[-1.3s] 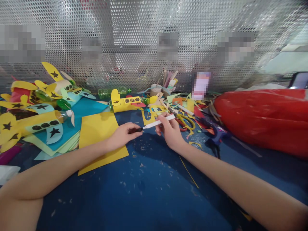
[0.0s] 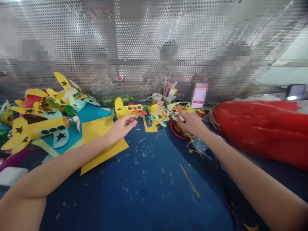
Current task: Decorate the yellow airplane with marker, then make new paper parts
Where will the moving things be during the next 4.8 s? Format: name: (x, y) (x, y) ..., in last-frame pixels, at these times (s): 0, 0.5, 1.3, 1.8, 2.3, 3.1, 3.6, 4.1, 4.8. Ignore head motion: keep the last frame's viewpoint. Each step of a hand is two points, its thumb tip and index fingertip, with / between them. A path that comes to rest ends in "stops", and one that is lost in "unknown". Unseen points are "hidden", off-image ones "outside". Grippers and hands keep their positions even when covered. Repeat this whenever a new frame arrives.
black marker cap: (182, 119) (164, 130) (165, 131) (166, 130) hidden hidden hidden hidden hidden
yellow bottle airplane: (132, 109) (134, 110) (32, 96) (32, 102) stops
yellow paper sheet: (102, 142) (102, 142) (102, 142) (103, 143) (133, 134) (149, 121) (148, 122) (147, 129) (146, 138)
green plastic bottle: (116, 100) (116, 100) (116, 100) (116, 100) (116, 100) (119, 100) (122, 105) (123, 123) (122, 125)
left hand: (136, 122)/(139, 119) (127, 119)/(130, 103) (46, 99)/(19, 86) (104, 124)/(104, 118) (124, 109)/(125, 109) (114, 106)/(109, 97) (120, 103)/(119, 103) (119, 109)/(129, 110) (131, 117)/(129, 115)
right hand: (177, 118)/(175, 117) (159, 126)/(157, 127) (160, 127)/(160, 129) (161, 128)/(160, 129) (152, 128)/(150, 119) (159, 124)/(159, 122) (159, 122)/(159, 121) (158, 128)/(159, 123) (157, 124)/(155, 123)

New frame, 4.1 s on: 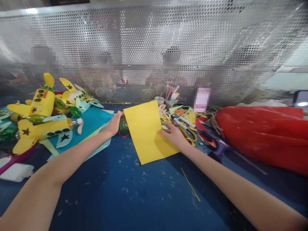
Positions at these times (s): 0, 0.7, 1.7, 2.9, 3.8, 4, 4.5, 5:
yellow paper sheet: (149, 132) (147, 140) (153, 146) (150, 150) (167, 126) (164, 129) (161, 128) (159, 132)
green plastic bottle: (125, 125) (124, 127) hidden hidden (169, 109) (166, 112) (162, 116) (157, 121)
left hand: (122, 111)/(131, 113) (133, 120)/(132, 118) (136, 112)/(139, 120) (140, 116)/(140, 112) (158, 141)/(153, 111) (157, 138)/(146, 108) (158, 145)/(152, 116) (167, 148)/(148, 112)
right hand: (160, 131)/(161, 126) (159, 127)/(156, 126) (150, 135)/(150, 119) (148, 141)/(149, 122) (160, 125)/(168, 112) (155, 131)/(167, 116) (155, 131)/(161, 120) (149, 142)/(160, 123)

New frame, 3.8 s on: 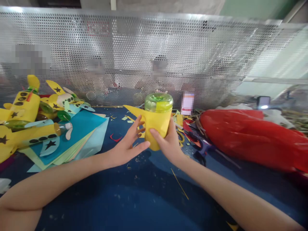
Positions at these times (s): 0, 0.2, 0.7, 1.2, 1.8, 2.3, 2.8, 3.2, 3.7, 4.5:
yellow paper sheet: (156, 128) (154, 132) (151, 131) (147, 135) (142, 134) (141, 132) (133, 128) (142, 124) (143, 136) (143, 137)
green plastic bottle: (158, 112) (154, 115) (152, 119) (146, 124) (135, 130) (135, 127) (132, 126) (140, 123) (142, 135) (142, 137)
left hand: (148, 143)/(143, 115) (148, 140)/(136, 112) (149, 148)/(142, 120) (156, 150)/(138, 115) (145, 143)/(143, 132) (145, 138)/(140, 126) (130, 113)/(133, 114) (126, 113)/(127, 105) (136, 135)/(137, 128) (134, 132)/(137, 130)
right hand: (150, 128)/(157, 116) (146, 134)/(156, 119) (145, 134)/(151, 123) (140, 145)/(150, 126) (139, 145)/(143, 126) (136, 144)/(141, 126) (143, 134)/(142, 122) (147, 137)/(148, 124) (151, 145)/(147, 127) (149, 130)/(151, 127)

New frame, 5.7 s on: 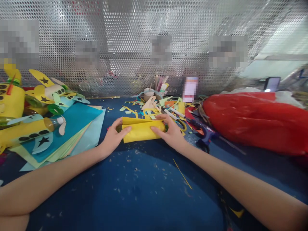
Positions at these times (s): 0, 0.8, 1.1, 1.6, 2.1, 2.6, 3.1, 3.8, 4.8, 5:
left hand: (132, 126)/(129, 119) (131, 126)/(131, 121) (130, 128)/(131, 122) (130, 130)/(133, 123) (129, 128)/(132, 125) (129, 128)/(132, 125) (130, 129)/(133, 125) (130, 128)/(135, 125) (130, 127)/(136, 125) (130, 129)/(137, 128)
right hand: (152, 127)/(155, 119) (152, 126)/(156, 119) (153, 125)/(155, 119) (153, 127)/(155, 119) (154, 126)/(155, 119) (154, 125)/(155, 120) (154, 123)/(154, 121) (156, 123)/(154, 122) (155, 124)/(150, 123) (157, 126)/(151, 126)

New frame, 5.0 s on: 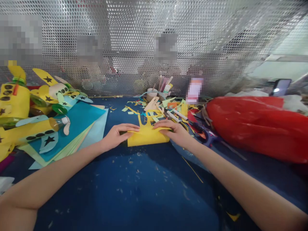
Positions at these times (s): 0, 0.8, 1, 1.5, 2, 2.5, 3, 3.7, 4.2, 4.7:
yellow paper sheet: (148, 136) (147, 135) (147, 135) (147, 135) (148, 135) (148, 134) (147, 136) (147, 134) (147, 134) (139, 124)
green plastic bottle: (147, 136) (146, 136) (146, 136) (146, 135) (147, 135) (147, 134) (147, 136) (147, 135) (147, 135) (139, 125)
purple hot glue gun: (209, 135) (209, 135) (209, 135) (209, 135) (209, 135) (209, 135) (209, 135) (209, 134) (205, 125) (200, 113)
left hand: (133, 133)/(140, 132) (134, 135)/(140, 130) (134, 134)/(140, 131) (133, 133)/(137, 123) (137, 132)/(140, 126) (137, 130)/(140, 125) (135, 133)/(141, 129) (135, 130)/(139, 128) (135, 130)/(140, 127) (128, 123)/(131, 124)
right hand: (159, 130)/(153, 130) (160, 130)/(154, 129) (159, 130)/(154, 129) (158, 128)/(154, 123) (157, 128)/(154, 124) (157, 126)/(154, 124) (159, 128)/(154, 128) (201, 130)/(213, 138) unknown

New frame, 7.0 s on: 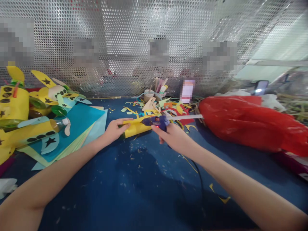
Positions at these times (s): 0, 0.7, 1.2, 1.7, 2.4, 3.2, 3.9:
purple hot glue gun: (158, 122) (169, 119) (152, 124) (171, 118) (162, 120) (148, 127) (155, 129)
right hand: (152, 126)/(157, 136) (162, 124)/(169, 133) (146, 128)/(156, 140) (164, 123)/(170, 133) (155, 125)/(162, 136) (142, 132)/(147, 143) (148, 132)/(159, 146)

